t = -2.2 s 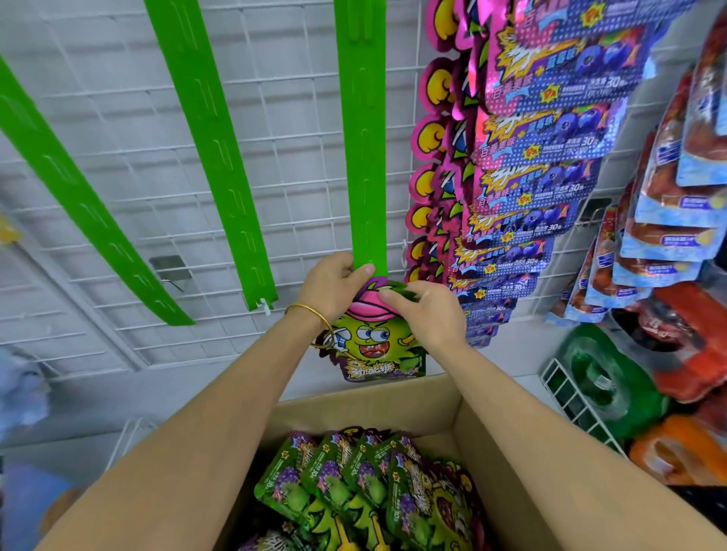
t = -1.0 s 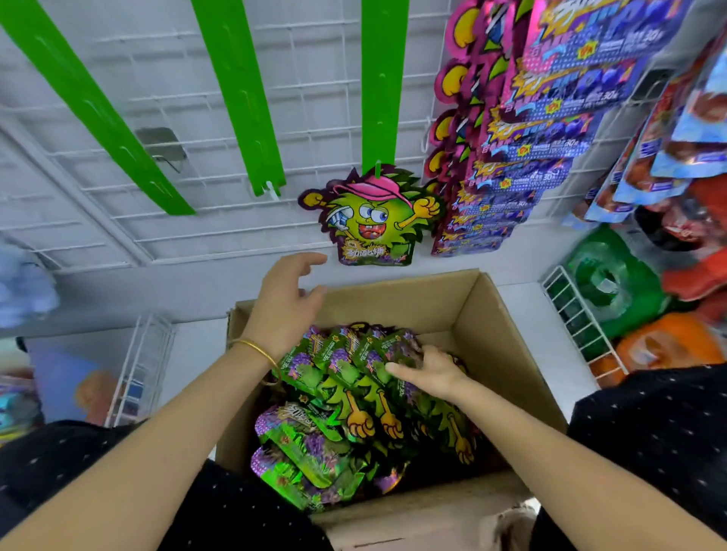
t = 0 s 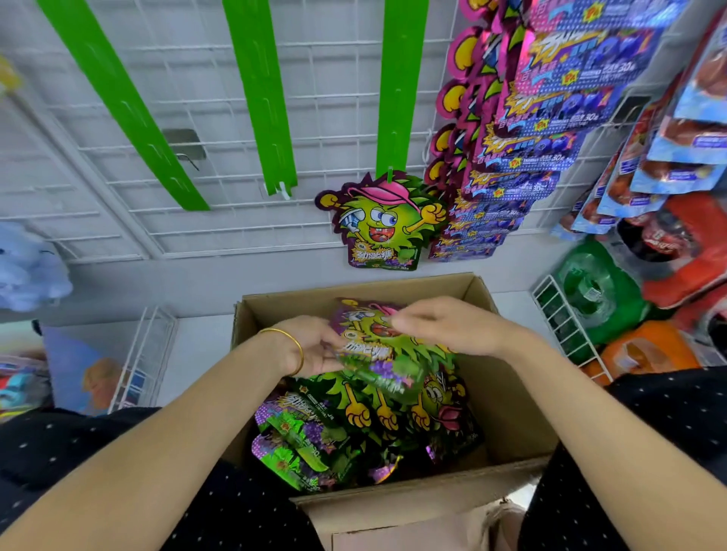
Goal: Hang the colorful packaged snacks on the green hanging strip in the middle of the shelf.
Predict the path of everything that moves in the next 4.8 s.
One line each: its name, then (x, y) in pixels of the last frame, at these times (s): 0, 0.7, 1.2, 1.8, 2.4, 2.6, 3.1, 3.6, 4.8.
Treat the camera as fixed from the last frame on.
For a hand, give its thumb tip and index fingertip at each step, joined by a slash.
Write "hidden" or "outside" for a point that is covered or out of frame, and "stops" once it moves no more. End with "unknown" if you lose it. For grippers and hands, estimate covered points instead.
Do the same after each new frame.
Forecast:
green cartoon candy packet: (384, 347) (404, 232) (412, 202) (413, 194) (402, 186) (400, 189) (394, 188) stops
green cartoon candy packet: hidden hidden hidden hidden hidden hidden (413, 374) (410, 375) (382, 306)
left hand: (346, 347)/(354, 337) (364, 156)/(349, 130) (401, 124)/(386, 136) (403, 135)/(375, 149) (403, 129)/(389, 151) (391, 142)/(385, 159) (349, 230)/(358, 194) (335, 272)/(344, 258) (366, 304)/(369, 298)
right hand: (389, 324)/(381, 327) (433, 204)/(425, 197) (441, 205)/(411, 186) (417, 156)/(409, 145) (404, 149)/(403, 137) (410, 158)/(403, 149) (423, 278)/(416, 266) (380, 394)/(408, 372) (435, 304)/(430, 304)

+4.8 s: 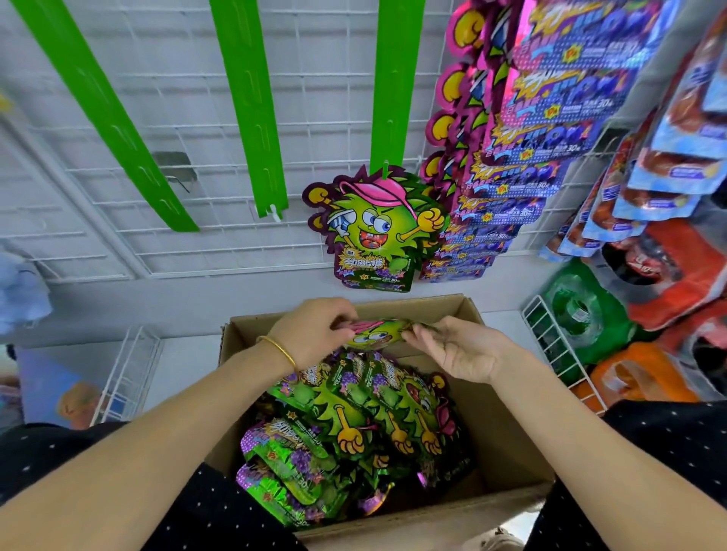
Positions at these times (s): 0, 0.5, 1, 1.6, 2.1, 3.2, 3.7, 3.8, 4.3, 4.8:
green cartoon candy packet: (373, 333) (368, 304) (396, 195) (392, 184) (382, 208) (378, 256) stops
green cartoon candy packet: hidden hidden (410, 371) (410, 371) (410, 371) (395, 397) (413, 373) (416, 378) (386, 333) (381, 293)
left hand: (356, 329)/(360, 323) (361, 272)/(354, 261) (399, 105)/(386, 109) (398, 92)/(392, 119) (387, 100)/(384, 111) (335, 294)/(345, 280) (363, 334)/(370, 307) (375, 375)/(385, 323) (357, 308)/(353, 306) (367, 261)/(368, 257)
right hand: (426, 328)/(421, 328) (381, 262)/(379, 249) (421, 153)/(424, 161) (409, 112)/(427, 117) (398, 146)/(417, 154) (367, 399)/(391, 370) (422, 320)/(432, 337) (447, 311)/(447, 332) (455, 329)/(440, 364) (399, 243)/(407, 252)

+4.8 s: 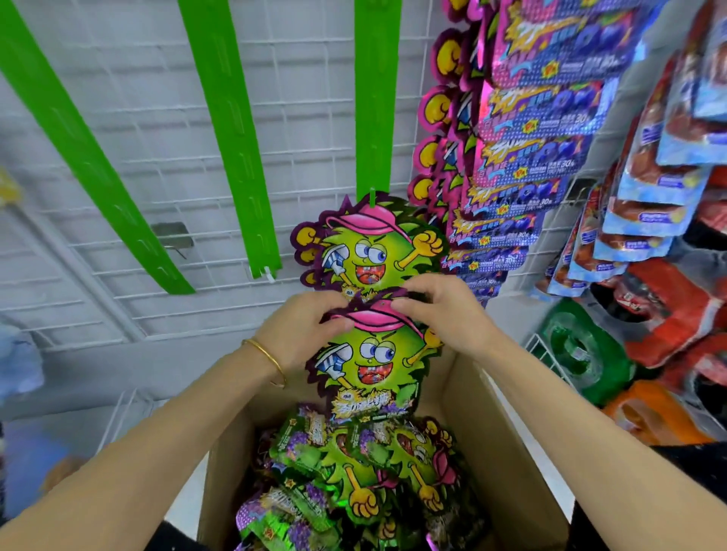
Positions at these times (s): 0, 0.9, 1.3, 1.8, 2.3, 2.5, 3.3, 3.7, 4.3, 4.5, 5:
green cartoon candy packet: (373, 354) (375, 215) (368, 240) (369, 236) stops
green cartoon candy packet: hidden hidden hidden hidden (404, 453) (404, 453) (394, 441) (423, 435) (363, 391) (367, 378) (378, 259)
left hand: (359, 319)/(359, 315) (376, 110)/(367, 140) (363, 119)/(361, 131) (338, 185)/(350, 158) (321, 257)/(331, 210) (329, 365)/(343, 331) (325, 357)/(335, 336) (368, 493)/(390, 396) (339, 353)/(340, 352) (343, 341)/(341, 342) (375, 109)/(356, 104)
right hand: (388, 300)/(397, 308) (385, 133)/(394, 130) (376, 170)/(391, 171) (380, 167)/(395, 166) (421, 260)/(426, 238) (391, 426)/(401, 403) (416, 470)/(399, 444) (445, 372)/(447, 386) (451, 317)/(435, 330) (382, 323)/(378, 321) (390, 196)/(390, 196)

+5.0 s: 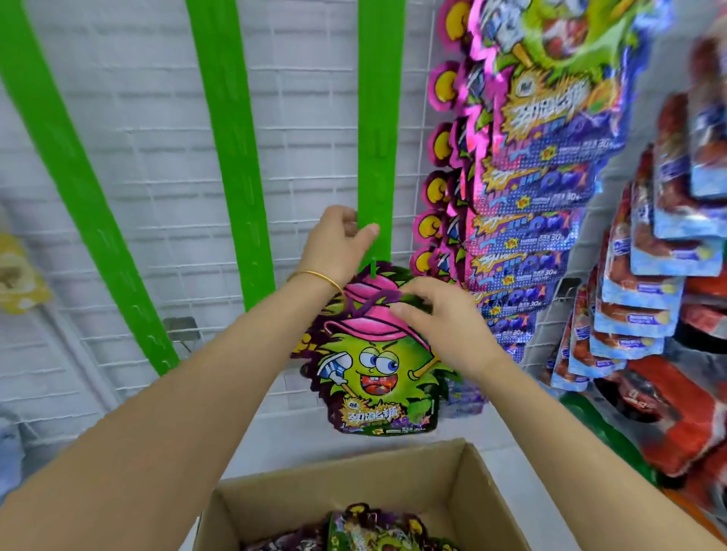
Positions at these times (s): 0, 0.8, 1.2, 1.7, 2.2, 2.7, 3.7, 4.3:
green cartoon candy packet: (377, 364) (381, 295) (371, 310) (374, 377) stops
green cartoon candy packet: hidden hidden hidden outside outside outside (370, 469) (380, 319)
left hand: (375, 225)/(359, 219) (380, 189)/(372, 225) (367, 237)/(367, 233) (328, 450)/(341, 423) (315, 453)/(326, 436) (318, 455)/(331, 440) (338, 421)/(339, 409) (376, 169)/(359, 167)
right hand: (389, 303)/(388, 301) (393, 213)/(405, 213) (390, 239)/(401, 236) (400, 490)/(405, 467) outside/(371, 541) outside/(367, 541) (427, 401)/(408, 401) (395, 245)/(411, 258)

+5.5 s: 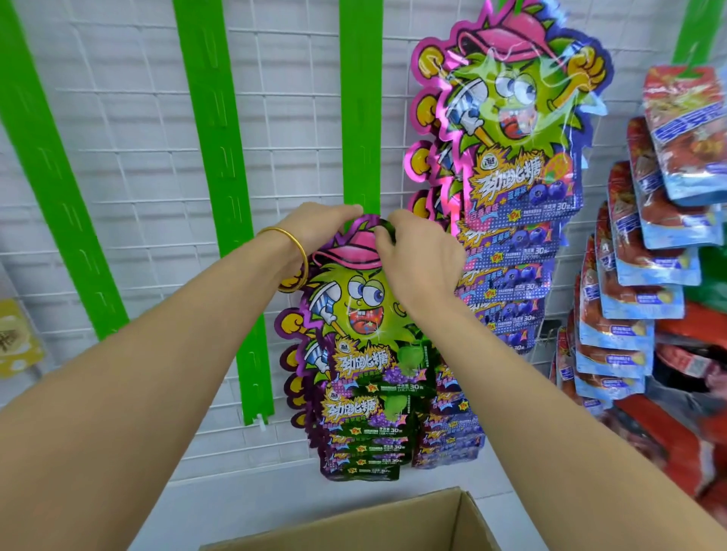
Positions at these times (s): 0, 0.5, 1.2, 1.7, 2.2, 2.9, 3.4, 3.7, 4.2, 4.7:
green cartoon candy packet: (363, 301) (358, 327) (371, 398) stops
green cartoon candy packet: hidden hidden outside outside outside (379, 544) (387, 367) (367, 283) (368, 279) (364, 316)
left hand: (364, 204)/(348, 228) (339, 262)/(343, 251) (299, 531)/(312, 507) (311, 527)/(322, 512) (294, 523)/outside outside (349, 201)/(331, 188) (360, 163)/(351, 187) (363, 160)/(352, 190) (308, 306)/(314, 258)
right hand: (384, 218)/(394, 231) (373, 251)/(388, 245) outside outside outside (428, 505)/(421, 495) (396, 299)/(389, 294) (377, 195)/(373, 187) (374, 195)/(381, 189) (422, 287)/(414, 263)

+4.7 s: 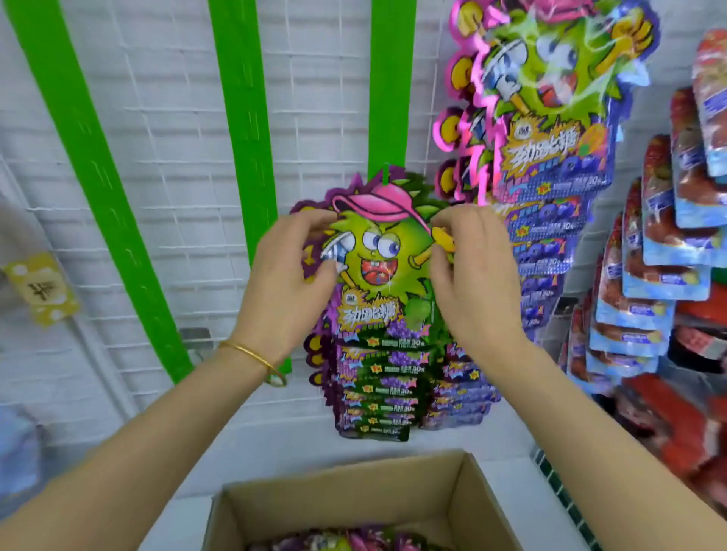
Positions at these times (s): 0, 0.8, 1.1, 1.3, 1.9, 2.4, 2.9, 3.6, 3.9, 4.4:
green cartoon candy packet: hidden outside (336, 541) (335, 529) (365, 518) (412, 383) (402, 209) (379, 211) (373, 220) (381, 216)
left hand: (331, 261)/(338, 213) (297, 448)/(310, 431) (293, 464)/(292, 465) (310, 483)/outside outside/(331, 515) (317, 265)/(325, 244) (392, 64)/(374, 81) (390, 53)/(376, 96) (357, 136)/(354, 93) (343, 453)/(348, 418)
right hand: (445, 247)/(439, 223) outside (342, 542)/(344, 543) (347, 528)/(330, 506) (409, 467)/(412, 470) (429, 331)/(435, 333) (415, 105)/(429, 118) (392, 110)/(411, 106) (390, 130)/(416, 114) (424, 436)/(417, 423)

